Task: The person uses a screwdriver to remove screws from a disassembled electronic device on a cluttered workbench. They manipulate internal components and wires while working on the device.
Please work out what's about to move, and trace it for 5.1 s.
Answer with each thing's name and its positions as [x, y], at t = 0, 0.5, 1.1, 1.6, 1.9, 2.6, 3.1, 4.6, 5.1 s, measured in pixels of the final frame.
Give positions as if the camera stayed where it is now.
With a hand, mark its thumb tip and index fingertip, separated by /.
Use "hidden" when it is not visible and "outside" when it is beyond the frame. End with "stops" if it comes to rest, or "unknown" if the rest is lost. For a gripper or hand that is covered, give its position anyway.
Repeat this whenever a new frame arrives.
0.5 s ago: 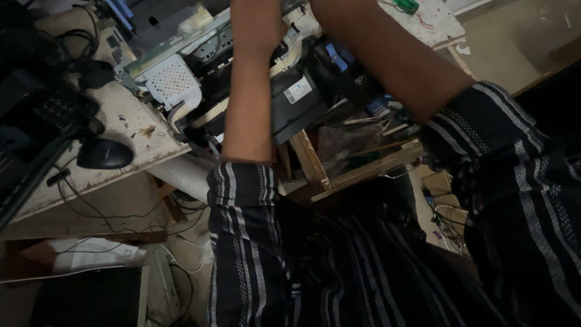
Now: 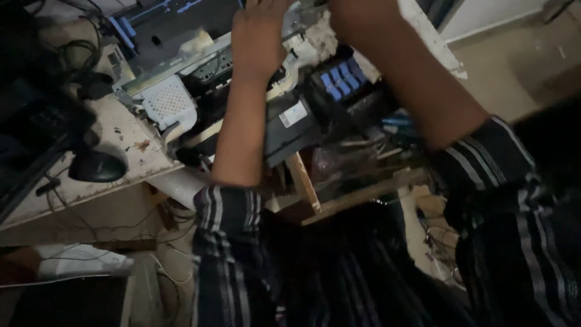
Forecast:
disassembled printer with blue-capped ink tanks: [229, 86] [229, 86] [229, 86] [229, 86] [229, 86] [229, 86] [229, 86] [246, 85] [256, 111]
left hand: [273, 38]/[286, 2] [280, 26]/outside [289, 34]/outside [286, 31]/outside [282, 29]/outside [286, 28]/outside [290, 2]/outside [218, 88]/[225, 81] unknown

